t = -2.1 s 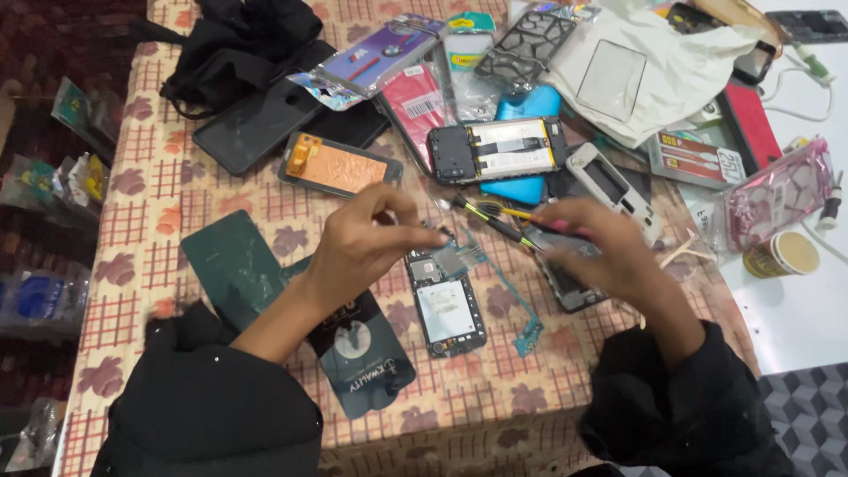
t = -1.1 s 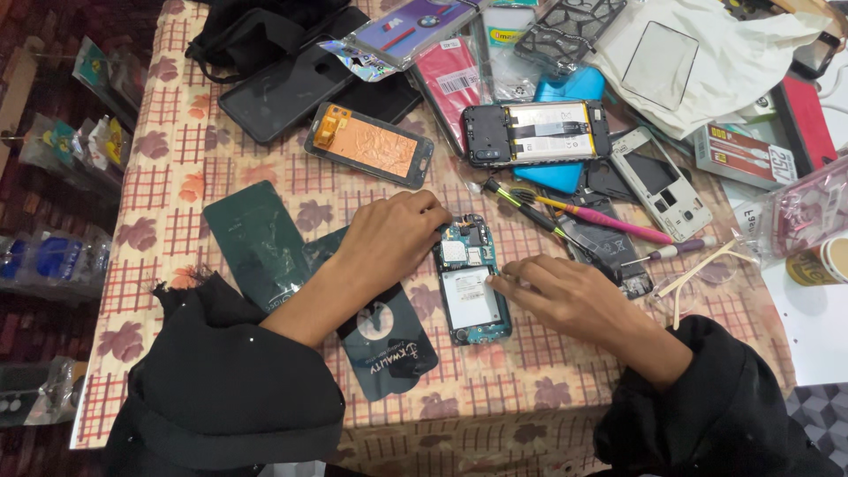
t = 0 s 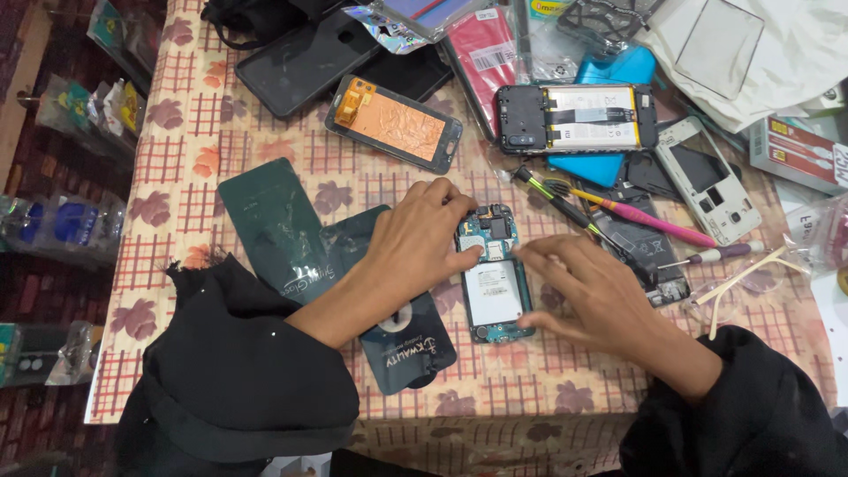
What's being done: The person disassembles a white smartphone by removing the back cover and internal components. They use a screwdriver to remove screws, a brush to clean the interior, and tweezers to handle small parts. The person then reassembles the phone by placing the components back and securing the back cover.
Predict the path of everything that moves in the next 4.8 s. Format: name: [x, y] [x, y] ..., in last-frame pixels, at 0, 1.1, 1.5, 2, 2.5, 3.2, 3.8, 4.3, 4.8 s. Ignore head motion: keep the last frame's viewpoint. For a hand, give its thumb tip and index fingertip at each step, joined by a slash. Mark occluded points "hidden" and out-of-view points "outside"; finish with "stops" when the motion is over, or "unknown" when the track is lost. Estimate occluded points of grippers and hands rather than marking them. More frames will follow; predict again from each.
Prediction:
teal circuit board: [489, 237] [472, 207] [472, 207] [472, 207] [472, 207] [472, 207] [472, 207] [483, 231] [521, 216]
black phone chassis with silver plate: [493, 278] [493, 278] [493, 278] [493, 278] [493, 278] [493, 278] [493, 278] [494, 302] [534, 285]
copper-backed phone screen: [394, 125] [394, 125] [404, 111] [409, 133] [437, 147] [435, 152] [433, 151] [432, 151] [442, 154]
left hand: [477, 254]/[471, 207] [386, 173]/[386, 103] [373, 144]/[375, 95] [385, 112]/[382, 105] [391, 129]/[414, 112] [401, 141]/[416, 119] [404, 137]/[413, 120] [401, 139]/[412, 118] [404, 156]/[424, 123]
right hand: [518, 324]/[517, 251] [509, 304]/[503, 247] [499, 351]/[481, 285] [497, 352]/[487, 294] [498, 282]/[500, 207] [501, 243]/[497, 194] [499, 260]/[497, 196] [498, 289]/[501, 219] [544, 266]/[542, 204]

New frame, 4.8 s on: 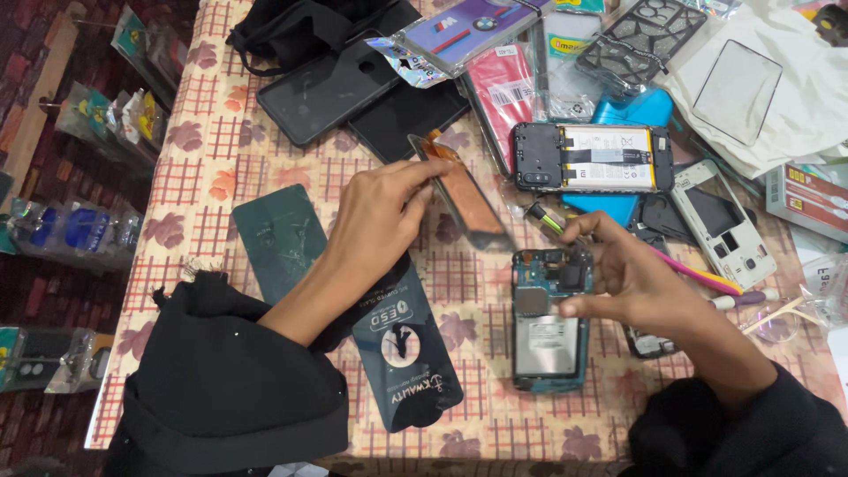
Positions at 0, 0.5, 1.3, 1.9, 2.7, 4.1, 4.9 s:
teal circuit board: [550, 282] [567, 242] [545, 263] [531, 265] [528, 265] [518, 273] [553, 278]
black phone chassis with silver plate: [549, 326] [554, 292] [538, 310] [525, 308] [523, 310] [522, 316] [538, 324]
copper-backed phone screen: [462, 193] [500, 292] [501, 298] [492, 308] [491, 313] [492, 316] [494, 327]
left hand: [425, 194]/[446, 162] [488, 277]/[503, 261] [496, 275]/[515, 227] [499, 261]/[507, 240] [495, 263]/[501, 240] [506, 270]/[507, 250] [507, 284]/[513, 263]
right hand: [562, 311]/[562, 246] [571, 267]/[581, 212] [558, 284]/[566, 233] [541, 289]/[558, 235] [538, 289]/[547, 229] [548, 288]/[557, 234] [551, 305]/[563, 248]

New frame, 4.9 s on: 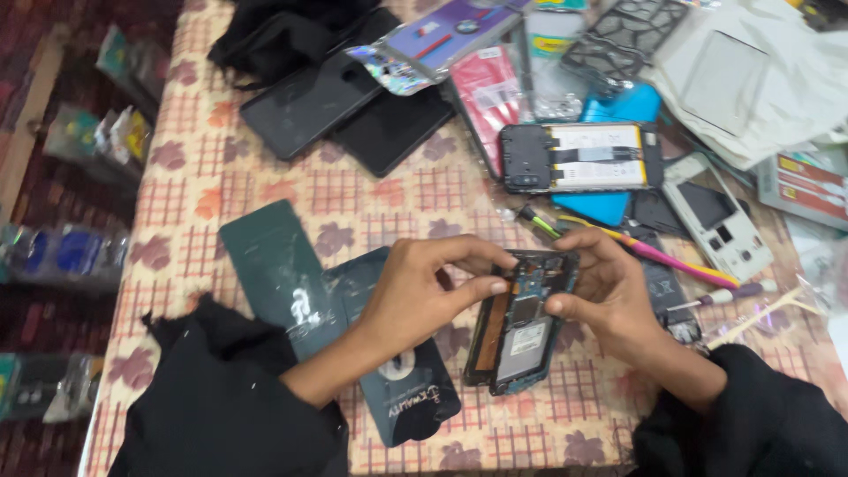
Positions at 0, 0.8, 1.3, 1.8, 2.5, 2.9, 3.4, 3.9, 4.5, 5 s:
teal circuit board: [539, 288] [531, 286] [531, 285] [529, 283] [541, 284] [538, 287] [531, 288] [546, 279] [524, 260] [532, 269]
black phone chassis with silver plate: [530, 329] [530, 329] [533, 327] [530, 325] [537, 326] [535, 327] [528, 328] [543, 322] [521, 303] [527, 305]
copper-backed phone screen: [490, 329] [494, 330] [496, 331] [494, 332] [496, 336] [491, 338] [488, 340] [506, 335] [488, 322] [484, 319]
left hand: [500, 286]/[505, 264] [488, 285]/[490, 263] [491, 285]/[492, 246] [493, 282]/[492, 262] [503, 283]/[511, 263] [504, 283]/[501, 265] [489, 282]/[505, 256] [521, 328]/[519, 260] [499, 302]/[498, 257] [493, 270]/[497, 269]
right hand: [546, 303]/[556, 245] [530, 302]/[536, 250] [533, 296]/[543, 235] [531, 296]/[543, 233] [546, 299]/[571, 239] [544, 306]/[569, 246] [539, 308]/[562, 249] [560, 279]/[588, 234] [534, 311]/[565, 227] [537, 317]/[576, 235]

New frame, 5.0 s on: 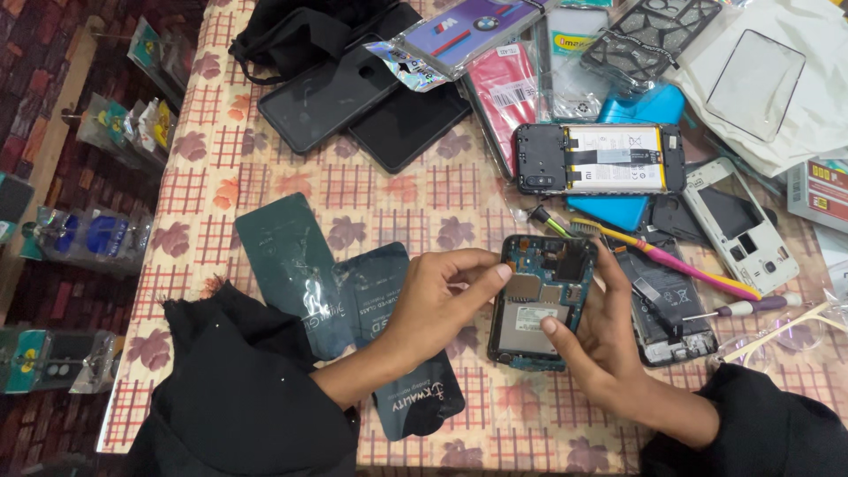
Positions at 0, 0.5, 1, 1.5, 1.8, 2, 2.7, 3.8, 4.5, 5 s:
teal circuit board: [546, 273] [546, 291] [552, 300] [554, 300] [553, 295] [543, 283] [513, 242] [528, 255] [534, 259] [522, 256]
black phone chassis with silver plate: [539, 309] [541, 321] [545, 332] [546, 327] [545, 325] [538, 315] [518, 280] [528, 292] [538, 296] [530, 293]
copper-backed phone screen: [496, 321] [498, 328] [500, 339] [500, 337] [499, 333] [495, 327] hidden hidden hidden hidden
left hand: [506, 272]/[511, 271] [506, 285]/[503, 274] [505, 296]/[496, 290] [509, 297]/[512, 275] [510, 288]/[509, 272] [507, 278]/[502, 272] [477, 245]/[486, 238] [498, 271]/[493, 255] [491, 258]/[493, 262] [488, 260]/[488, 262]
right hand: [550, 322]/[593, 241] [553, 337]/[604, 261] [558, 347]/[607, 267] [560, 341]/[600, 263] [559, 338]/[599, 258] [549, 328]/[588, 244] [550, 328]/[551, 263] [548, 324]/[549, 267] [562, 323]/[566, 267] [536, 359]/[574, 243]

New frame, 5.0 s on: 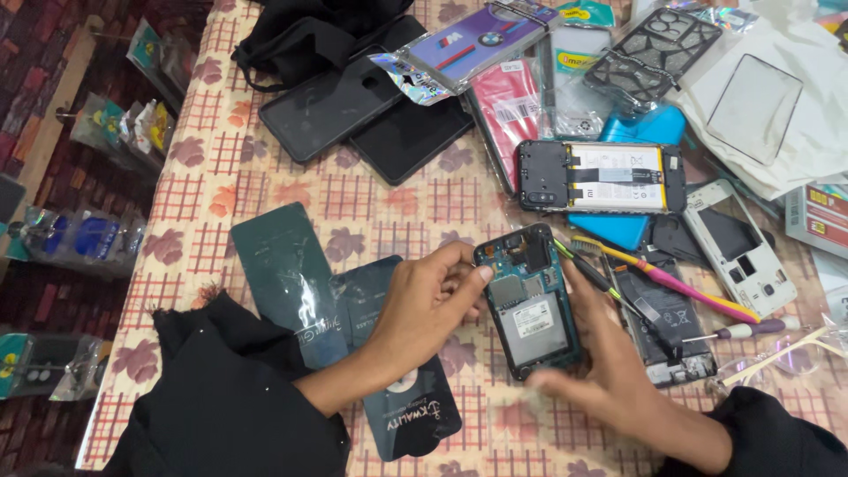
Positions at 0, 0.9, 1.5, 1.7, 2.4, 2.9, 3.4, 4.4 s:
teal circuit board: [521, 270] [519, 274] [520, 288] [527, 299] [533, 330] stops
black phone chassis with silver plate: [529, 307] [526, 313] [530, 338] [526, 342] [529, 367] stops
left hand: [487, 273]/[487, 276] [485, 277]/[500, 234] [492, 287]/[505, 261] [499, 296]/[502, 236] [513, 319]/[488, 321] [516, 321]/[510, 316] [503, 330]/[498, 328] [503, 329]/[509, 318]
right hand: [533, 374]/[573, 259] [556, 334]/[569, 262] [560, 351]/[580, 268] [568, 342]/[555, 302] [564, 348]/[541, 324] [570, 321]/[556, 330] [573, 330]/[556, 327] [574, 333]/[557, 321]

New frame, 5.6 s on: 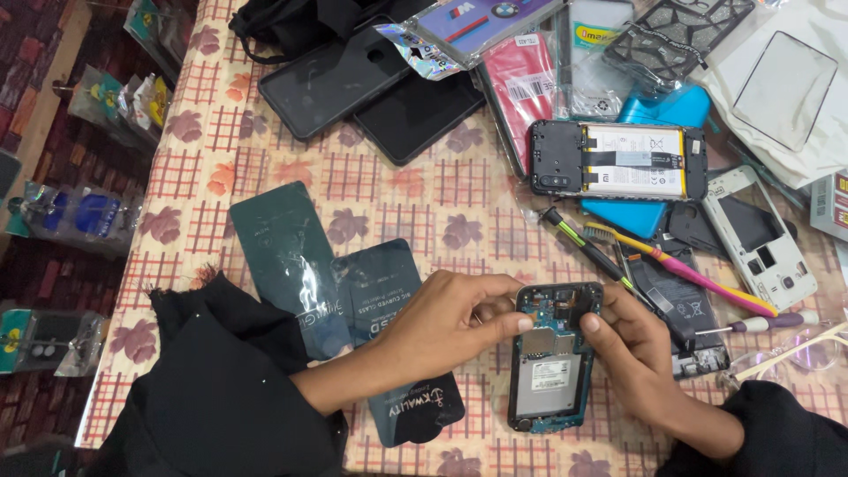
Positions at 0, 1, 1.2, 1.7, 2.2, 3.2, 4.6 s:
left hand: [526, 324]/[528, 306] [526, 322]/[530, 300] [525, 320]/[532, 306] [516, 322]/[522, 312] [518, 330]/[505, 332] [512, 318]/[509, 318] [516, 317]/[519, 314]
right hand: [589, 319]/[571, 301] [592, 325]/[577, 301] [592, 325]/[578, 304] [591, 332]/[580, 312] [583, 336]/[571, 308] [576, 319]/[554, 291] [567, 340]/[569, 276]

